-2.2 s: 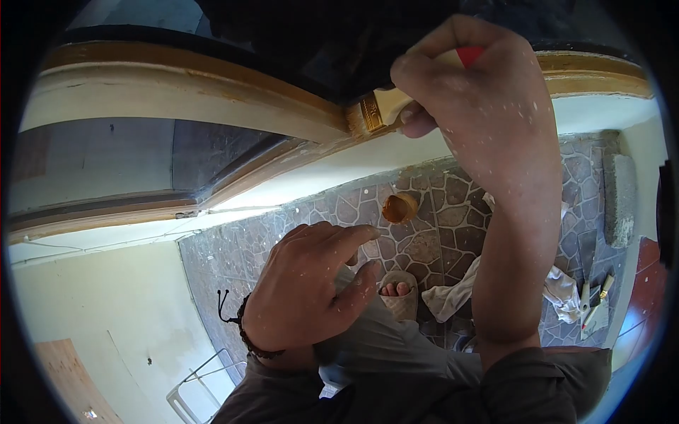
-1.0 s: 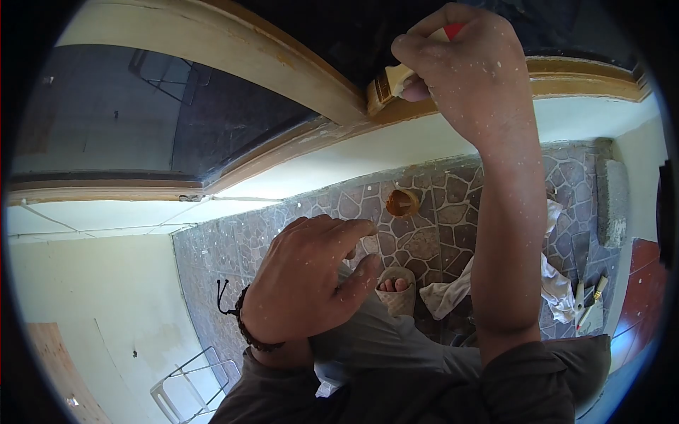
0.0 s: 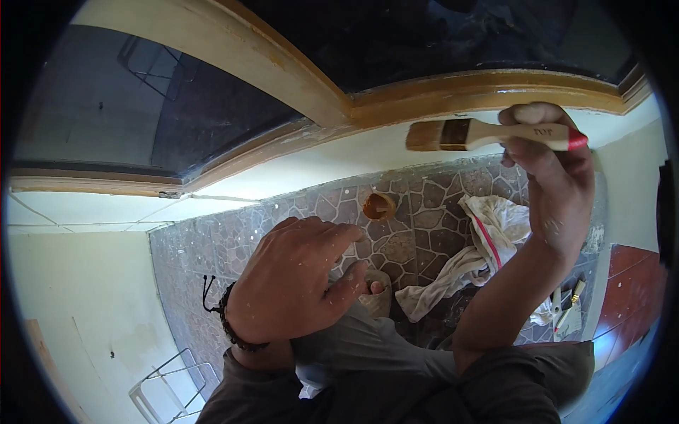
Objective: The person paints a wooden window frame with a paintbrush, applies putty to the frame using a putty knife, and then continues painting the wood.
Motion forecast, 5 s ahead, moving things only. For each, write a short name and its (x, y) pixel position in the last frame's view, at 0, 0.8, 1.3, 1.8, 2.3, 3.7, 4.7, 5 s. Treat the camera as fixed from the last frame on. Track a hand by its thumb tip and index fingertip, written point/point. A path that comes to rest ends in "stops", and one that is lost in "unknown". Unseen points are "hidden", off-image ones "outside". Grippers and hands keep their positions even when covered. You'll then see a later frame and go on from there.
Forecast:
paintbrush with red-tipped wooden handle: (492, 135) (491, 119) (503, 101) (497, 110) hidden (500, 308) (443, 273) (448, 267)
left hand: (350, 269)/(360, 237) (346, 280)/(338, 257) (349, 291)/(356, 262) (362, 302)/(369, 272) (376, 301)/(380, 277) (511, 240)/(505, 232) (430, 239)/(423, 241) (439, 240)/(433, 242)
right hand: (520, 140)/(520, 111) (527, 89)/(520, 77) (538, 87)/(538, 72) (513, 92)/(520, 83) unknown

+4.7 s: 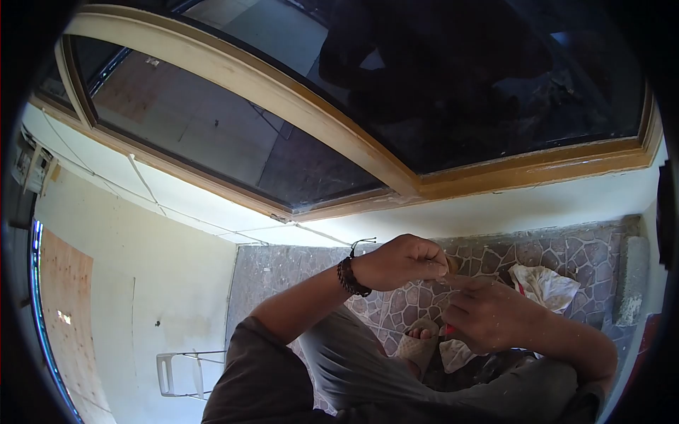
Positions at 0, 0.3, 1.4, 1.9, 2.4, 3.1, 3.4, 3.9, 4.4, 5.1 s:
paintbrush with red-tipped wooden handle: (450, 297) (455, 294) (465, 299) (438, 276) (376, 126) (363, 124) (347, 112) (323, 93) (358, 113) (369, 103)
left hand: (443, 271)/(443, 275) (449, 273)/(449, 276) (446, 281)/(449, 258) (396, 256)/(382, 251) (382, 266)/(373, 263) (389, 257)/(384, 251) (390, 257)/(384, 251) (391, 259)/(385, 253) stops
right hand: (459, 330)/(460, 319) (468, 325)/(472, 318) (462, 322)/(456, 310) (427, 311)/(434, 285) (359, 112)/(382, 111) (341, 112)/(387, 124) (327, 98)/(376, 113) (309, 69)/(368, 89) (338, 93)/(378, 104) (349, 74)/(395, 91)

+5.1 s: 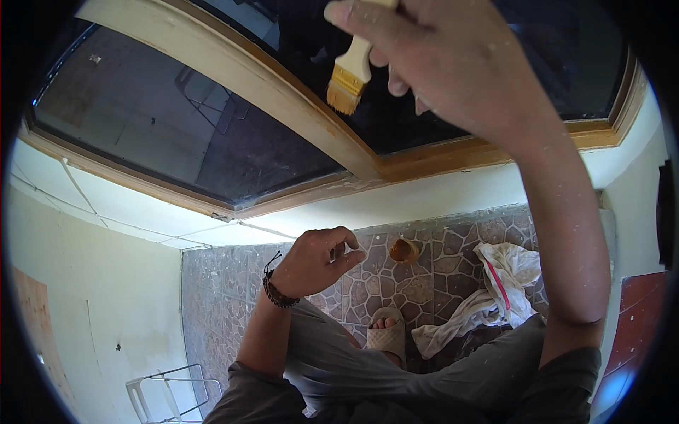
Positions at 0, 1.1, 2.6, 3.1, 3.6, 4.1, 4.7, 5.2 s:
paintbrush with red-tipped wooden handle: (363, 45) (287, 49) (387, 32) (449, 231) (462, 242) (458, 249) (408, 181) (378, 225)
small cup of brown paint: (404, 251) (404, 251) (404, 251) (404, 251) (397, 251) (395, 251) (362, 232) (381, 228)
left hand: (361, 256)/(352, 250) (365, 257)/(356, 249) (366, 273)/(359, 261) (385, 275)/(373, 244) (416, 268)/(398, 241) (416, 261)/(399, 240) (393, 261)/(388, 208) (414, 246)/(395, 196)
right hand: (343, 3)/(397, 35) (299, 22)/(309, 3) outside/(387, 11) (449, 231)/(456, 230) (464, 244)/(467, 239) (461, 254)/(464, 245) (423, 164)/(417, 145) (379, 233)/(378, 217)

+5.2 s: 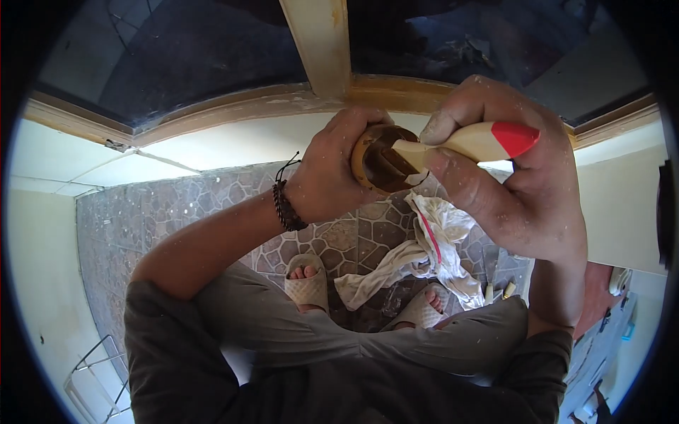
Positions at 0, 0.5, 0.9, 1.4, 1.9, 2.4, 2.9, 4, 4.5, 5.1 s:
paintbrush with red-tipped wooden handle: (437, 154) (439, 145) (422, 161) (439, 152) (453, 130) (441, 141) (455, 144) (537, 71) hidden hidden
small cup of brown paint: (388, 159) (392, 158) (394, 163) (382, 149) (383, 143) (383, 142) (376, 139) (384, 126) (533, 71) hidden
left hand: (394, 188)/(386, 122) (399, 185)/(391, 124) (398, 187)/(396, 128) (391, 194)/(388, 121) (393, 190)/(388, 115) (391, 183)/(387, 111) (388, 182)/(383, 109) (403, 195)/(394, 99) (502, 196)/(472, 51) (235, 52)/outside
right hand: (434, 166)/(443, 142) (437, 161)/(443, 141) (422, 175)/(427, 154) (436, 171)/(427, 150) (451, 143)/(466, 114) (417, 155)/(452, 139) (447, 150)/(474, 132) (575, 79)/(552, 65) unknown

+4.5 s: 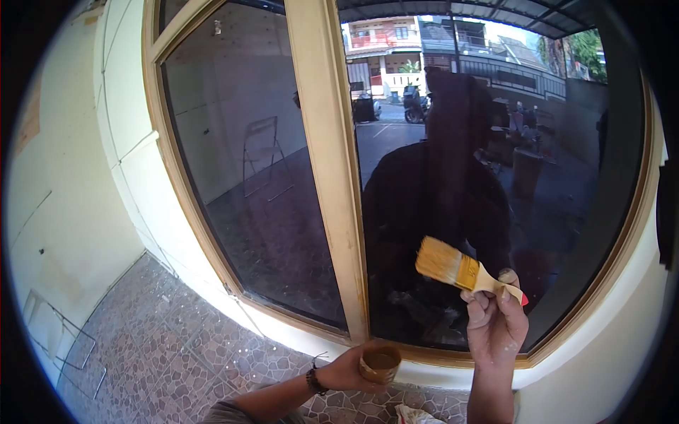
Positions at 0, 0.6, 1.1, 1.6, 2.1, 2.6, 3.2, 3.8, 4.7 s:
paintbrush with red-tipped wooden handle: (480, 279) (470, 24) outside outside outside outside outside outside outside
small cup of brown paint: (380, 364) (302, 331) (300, 320) (287, 318) (280, 316) (273, 307) (277, 306) stops
left hand: (383, 392)/(394, 348) (328, 361)/(312, 317) (320, 343)/(310, 309) (310, 340)/(297, 307) (303, 338)/(289, 307) (298, 324)/(281, 297) unknown
right hand: (509, 288)/(499, 273) (506, 46)/(493, 34) outside outside outside outside outside outside outside

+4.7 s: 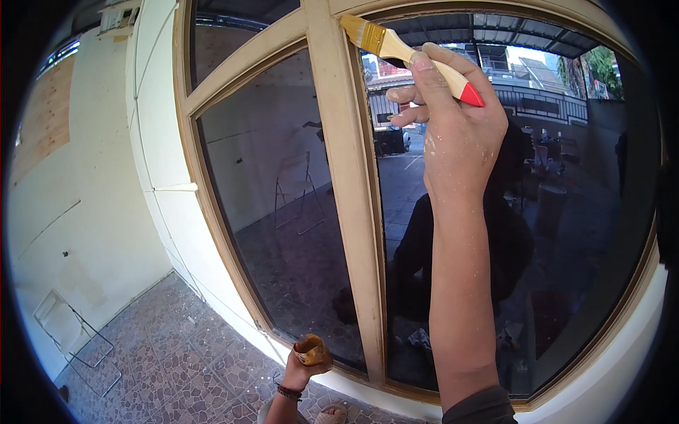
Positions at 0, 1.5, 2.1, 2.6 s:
paintbrush with red-tipped wooden handle: (412, 57) (424, 41) (424, 68) (426, 45)
right hand: (422, 60)/(421, 51) (437, 32)/(432, 28) (437, 66)/(429, 60) (434, 41)/(432, 32)

